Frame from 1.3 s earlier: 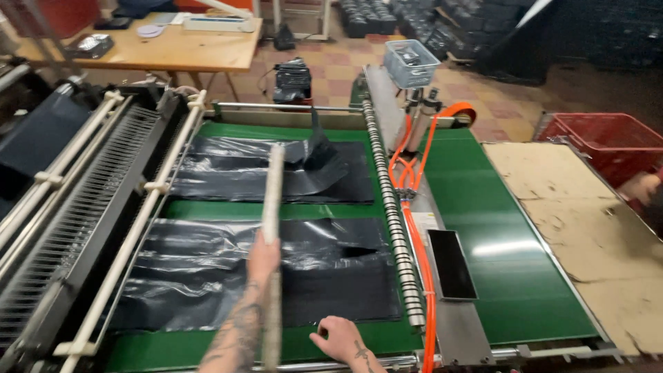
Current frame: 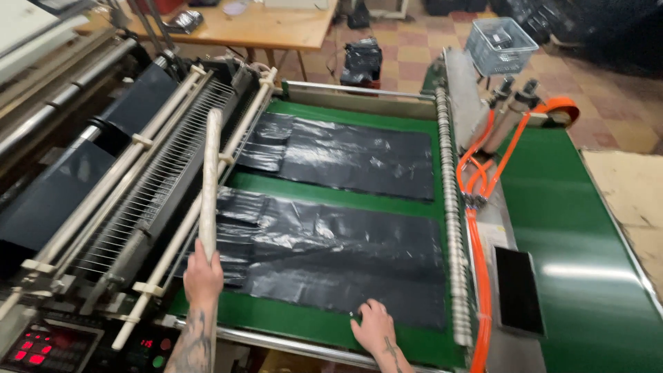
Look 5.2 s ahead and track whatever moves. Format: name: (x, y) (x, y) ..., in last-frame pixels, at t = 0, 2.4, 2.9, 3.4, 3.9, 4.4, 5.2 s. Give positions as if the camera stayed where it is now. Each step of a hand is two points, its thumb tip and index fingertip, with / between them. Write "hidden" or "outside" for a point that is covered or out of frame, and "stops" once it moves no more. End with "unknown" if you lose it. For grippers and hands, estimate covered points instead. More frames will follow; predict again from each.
long whitish wrapped stick: (207, 221) (231, 274) (233, 274) (220, 257) (248, 192) (366, 231) (222, 270)
left hand: (218, 255)/(198, 241) (235, 312)/(215, 295) (237, 312)/(219, 293) (222, 289)/(207, 272) (252, 211)/(244, 205) (365, 233)/(370, 232) (224, 316)/(207, 299)

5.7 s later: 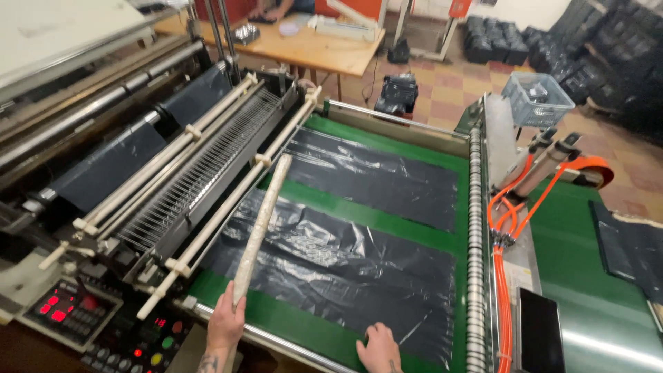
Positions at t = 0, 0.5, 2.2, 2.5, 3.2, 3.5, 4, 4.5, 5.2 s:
long whitish wrapped stick: (247, 264) (309, 206) (321, 228) (382, 240) (236, 255) (231, 242) (391, 250) (301, 270) (248, 227)
left hand: (242, 297)/(231, 280) (310, 230)/(301, 218) (321, 242)/(318, 238) (375, 255)/(375, 248) (236, 295)/(222, 278) (232, 281)/(217, 264) (391, 257)/(387, 252) (287, 304)/(282, 284) (248, 258)/(236, 241)

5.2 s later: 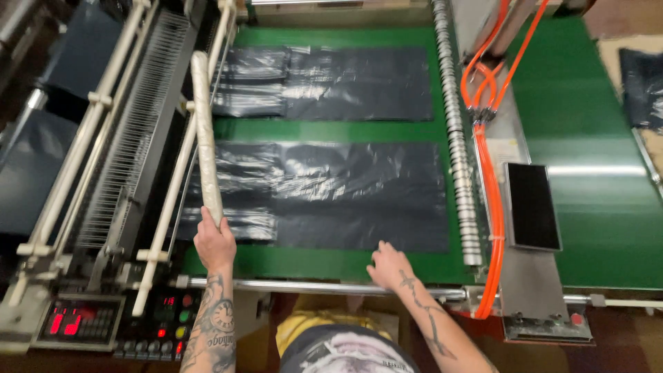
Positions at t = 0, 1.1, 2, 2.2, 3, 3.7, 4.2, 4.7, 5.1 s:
long whitish wrapped stick: (210, 186) (242, 231) (343, 170) (357, 177) (198, 202) (336, 179) (236, 227) (198, 199) (320, 152)
left hand: (226, 217)/(206, 205) (240, 276)/(226, 258) (344, 178)/(343, 170) (353, 186)/(350, 176) (221, 245)/(196, 235) (334, 204)/(329, 185) (249, 267)/(232, 254) (217, 230)/(198, 218) (323, 163)/(313, 153)
right hand: (368, 267)/(377, 260) (368, 262)/(380, 255) (367, 265)/(377, 259) (361, 263)/(374, 256) (362, 261)/(373, 251) (350, 266)/(360, 261) (357, 264)/(372, 279) (337, 274)/(342, 272) (339, 234)/(350, 221)

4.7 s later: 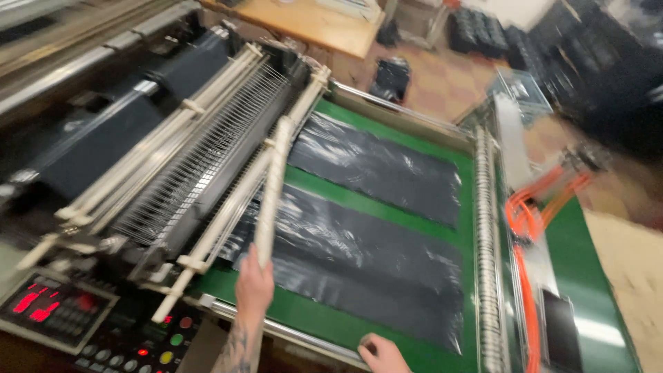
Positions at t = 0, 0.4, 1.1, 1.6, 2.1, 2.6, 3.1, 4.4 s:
long whitish wrapped stick: (265, 230) (373, 228) (265, 269) (261, 261) (396, 243) (323, 289) (256, 258) (258, 250)
left hand: (272, 266)/(255, 248) (374, 238)/(365, 226) (265, 309)/(250, 291) (261, 302)/(245, 283) (392, 258)/(384, 241) (302, 326)/(302, 300) (264, 300)/(243, 284) (262, 292)/(248, 276)
right hand: (360, 351)/(363, 351) (376, 310)/(385, 301) (400, 362)/outside (393, 358)/(406, 344) (410, 323)/(422, 315) (402, 363)/(410, 367) (393, 364)/(403, 354) (400, 354)/(409, 356)

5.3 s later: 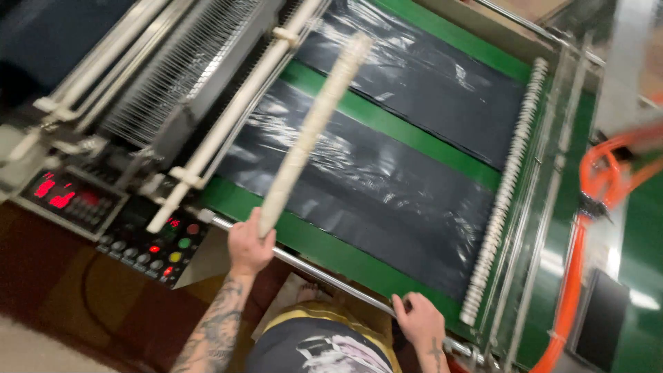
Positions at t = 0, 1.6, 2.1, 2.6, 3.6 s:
long whitish wrapped stick: (279, 194) (274, 172) (351, 119) (468, 191) (336, 216)
left hand: (271, 229)/(257, 208) (270, 214)/(254, 189) (342, 154)/(334, 129) (459, 206)/(457, 195) (319, 255)/(310, 226)

